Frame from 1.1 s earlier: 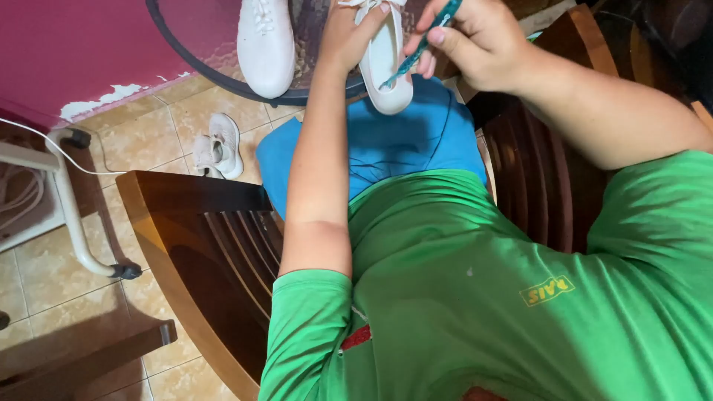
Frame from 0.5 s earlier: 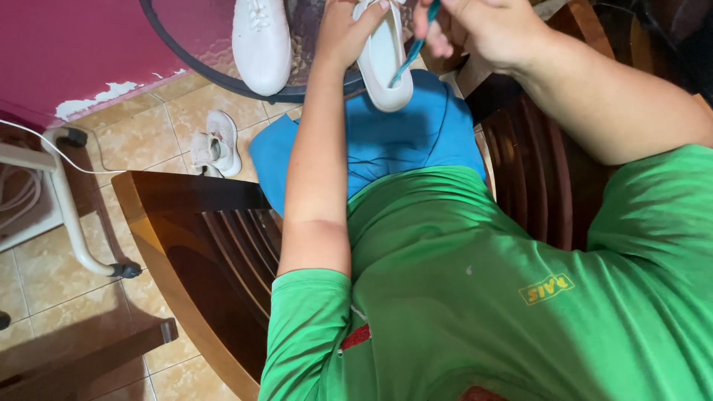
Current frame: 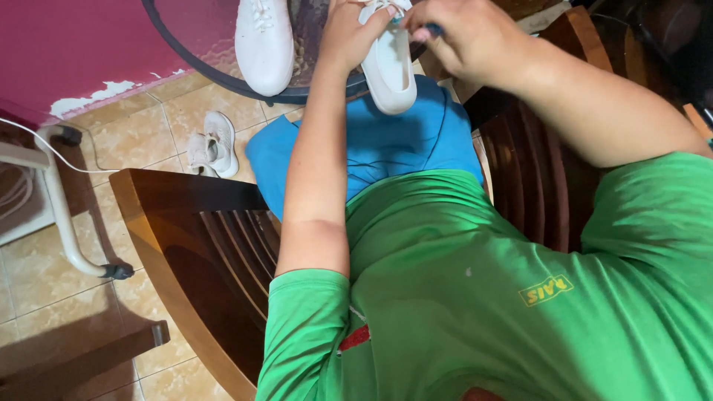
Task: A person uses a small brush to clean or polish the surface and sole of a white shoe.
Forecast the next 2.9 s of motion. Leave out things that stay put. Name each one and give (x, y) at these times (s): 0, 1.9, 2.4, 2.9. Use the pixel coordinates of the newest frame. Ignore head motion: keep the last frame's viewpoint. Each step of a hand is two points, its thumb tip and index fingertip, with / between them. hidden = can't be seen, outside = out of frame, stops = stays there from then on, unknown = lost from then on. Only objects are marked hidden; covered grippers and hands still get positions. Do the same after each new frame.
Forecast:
teal toothbrush: (417, 25) (405, 30) (421, 76) (411, 54)
right hand: (415, 29)/(410, 23) (398, 64)/(417, 46) (418, 92)/(423, 70) (414, 70)/(410, 62)

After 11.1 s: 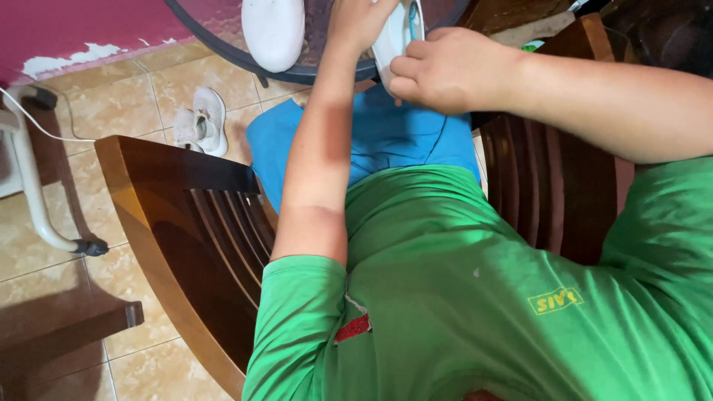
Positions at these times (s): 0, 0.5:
right hand: (392, 95)/(405, 79) (410, 76)/(420, 62)

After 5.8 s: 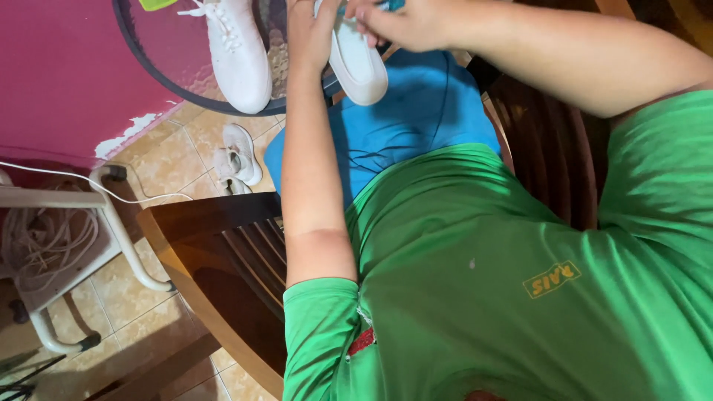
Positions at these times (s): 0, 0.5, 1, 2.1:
teal toothbrush: (379, 8) (385, 42) (376, 41) (369, 39)
right hand: (358, 12)/(350, 18) (375, 43)/(371, 66) (371, 52)/(351, 48) (359, 46)/(367, 47)

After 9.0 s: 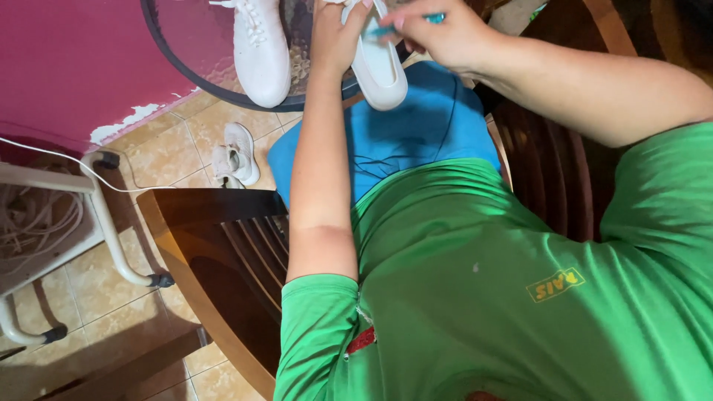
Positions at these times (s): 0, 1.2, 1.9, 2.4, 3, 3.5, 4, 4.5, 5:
teal toothbrush: (403, 25) (393, 32) (394, 46) (392, 42) (396, 46) (396, 48) (394, 27) (397, 39) (396, 27)
right hand: (398, 16)/(381, 19) (395, 23)/(378, 30) (393, 43)/(386, 58) (390, 38)/(385, 54) (396, 46)/(388, 60) (394, 43)/(388, 60) (393, 22)/(386, 38) (399, 31)/(391, 49) (395, 23)/(387, 38)

